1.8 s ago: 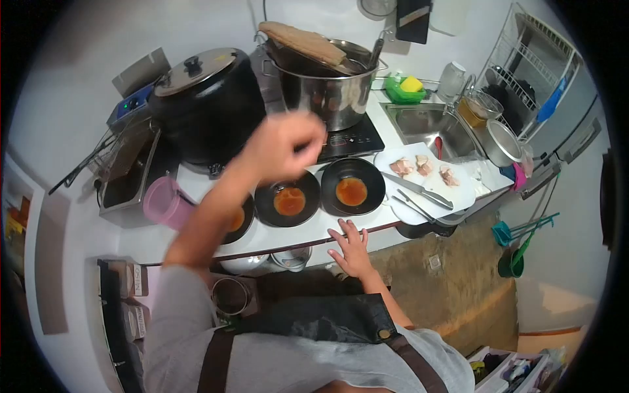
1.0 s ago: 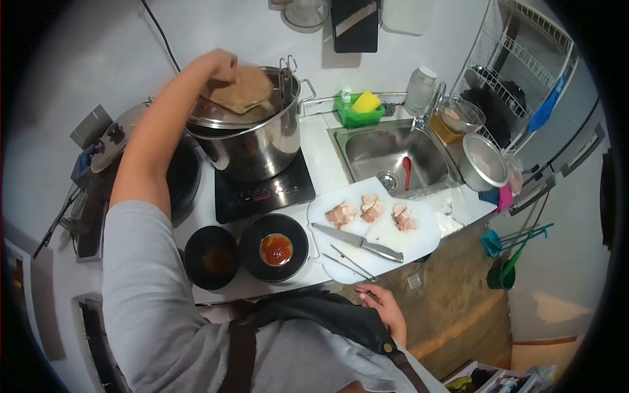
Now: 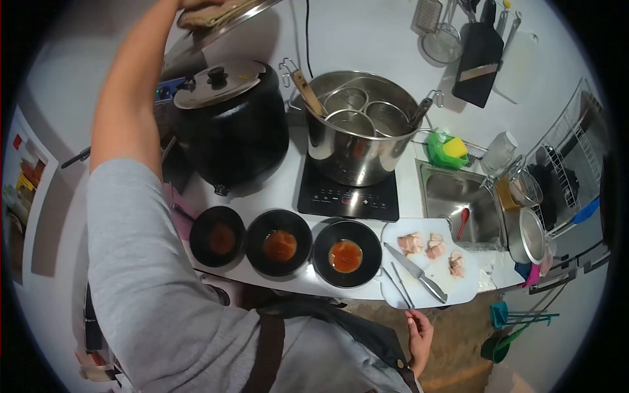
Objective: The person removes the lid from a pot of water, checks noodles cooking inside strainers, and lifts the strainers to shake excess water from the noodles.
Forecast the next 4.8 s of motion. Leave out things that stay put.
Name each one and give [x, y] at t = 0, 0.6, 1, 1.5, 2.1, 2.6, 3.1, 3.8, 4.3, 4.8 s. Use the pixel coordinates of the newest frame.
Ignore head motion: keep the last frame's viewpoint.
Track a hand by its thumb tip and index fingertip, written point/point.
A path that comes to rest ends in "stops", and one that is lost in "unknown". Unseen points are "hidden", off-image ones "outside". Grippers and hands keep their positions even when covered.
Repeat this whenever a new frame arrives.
steel pot lid: [286, 78] [215, 72] [206, 72] [203, 75] [199, 80] stops
brown pot holder: [288, 63] [212, 58] [202, 62] [198, 64] [192, 68] stops
thin metal stirring utensil: hidden hidden hidden hidden hidden hidden hidden [365, 105] [348, 100] [353, 103]

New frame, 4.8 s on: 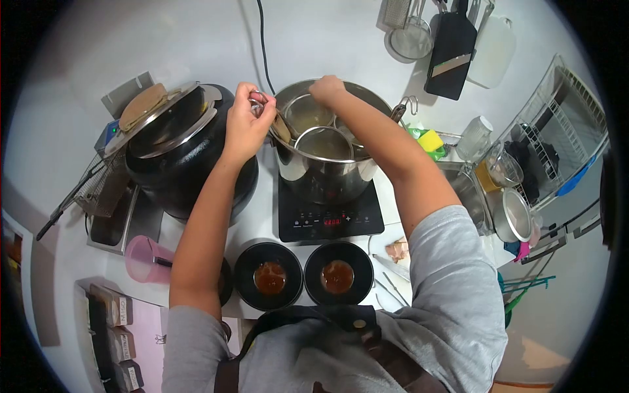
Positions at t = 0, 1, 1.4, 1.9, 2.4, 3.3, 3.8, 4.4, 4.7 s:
thin metal stirring utensil: [320, 116] [321, 112] [319, 98] [324, 136] [325, 145] [329, 130] [342, 116] [357, 121] [359, 130]
left hand: [272, 100]/[259, 95] [272, 101]/[259, 92] [270, 99]/[254, 90] [266, 91]/[247, 87] [269, 85]/[246, 84] [268, 86]/[246, 82] stops
right hand: [319, 96]/[318, 95] [323, 93]/[322, 90] [323, 75]/[323, 75] [328, 129]/[330, 128] [331, 131]/[331, 129] [342, 120]/[339, 116] [349, 92]/[349, 84] [357, 113]/[357, 104] [358, 114]/[358, 108]

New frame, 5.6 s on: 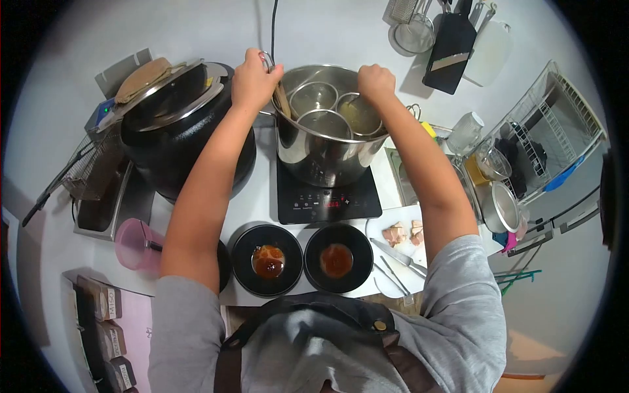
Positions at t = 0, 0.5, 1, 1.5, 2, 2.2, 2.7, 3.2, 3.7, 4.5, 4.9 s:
thin metal stirring utensil: [365, 106] [353, 119] [356, 117] [226, 71] [116, 191] hidden hidden hidden hidden hidden hidden
left hand: [282, 65]/[259, 58] [282, 66]/[259, 58] [282, 63]/[255, 55] [282, 252]/[291, 251] [239, 317]/[240, 311] [249, 325]/[251, 316] [302, 346]/[303, 340] [332, 348]/[330, 341] [328, 336]/[326, 330] [323, 329]/[319, 315] [320, 321]/[304, 302]
right hand: [365, 82]/[365, 79] [356, 98]/[356, 97] [360, 92]/[359, 92] [287, 58]/[285, 55] [114, 236]/[113, 234] [85, 302]/[88, 299] [333, 383]/[325, 379] [412, 320]/[405, 322] [321, 344]/[326, 339] [327, 326]/[333, 315] [323, 323]/[336, 297]

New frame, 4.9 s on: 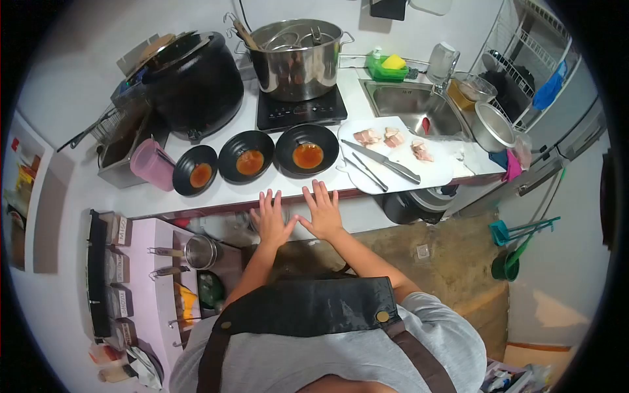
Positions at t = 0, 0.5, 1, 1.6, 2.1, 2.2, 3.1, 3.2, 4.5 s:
left hand: [296, 216]/[279, 193] [284, 213]/[277, 192] [280, 220]/[269, 193] [274, 223]/[263, 192] unknown
right hand: [298, 217]/[307, 187] [287, 214]/[300, 188] [288, 217]/[295, 187] [283, 216]/[294, 185] [287, 216]/[295, 185] [288, 215]/[295, 185] [292, 219]/[295, 186] stops

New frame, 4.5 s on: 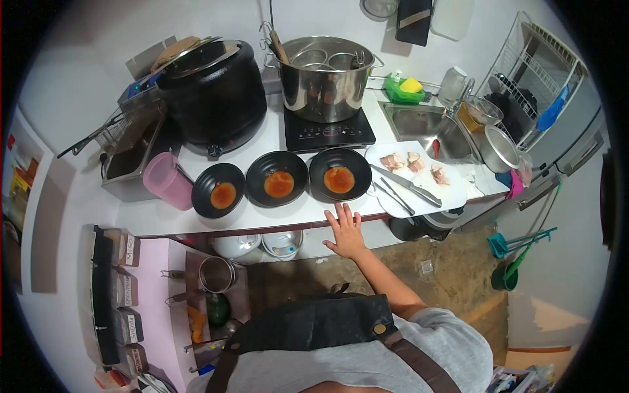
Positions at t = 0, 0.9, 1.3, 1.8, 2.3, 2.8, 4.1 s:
left hand: [267, 323]/[262, 313] [267, 319]/[264, 308] [294, 240]/[280, 216] [302, 239]/[287, 213] stops

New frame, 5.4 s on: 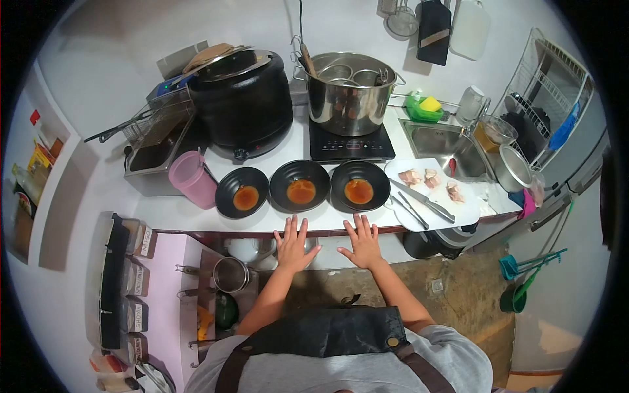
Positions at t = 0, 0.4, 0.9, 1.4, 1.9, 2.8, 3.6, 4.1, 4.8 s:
fine mesh skimmer: [402, 23] [402, 23] [402, 23] [402, 23] [403, 22] [429, 6] [175, 139] [186, 159] [187, 159]
right hand: [339, 249]/[347, 221] [339, 249]/[347, 221] [338, 247]/[347, 222] [439, 166]/[438, 164] [412, 12]/[414, 14] outside [186, 167]/[180, 166] [174, 193]/[172, 191] [264, 274]/[262, 269]

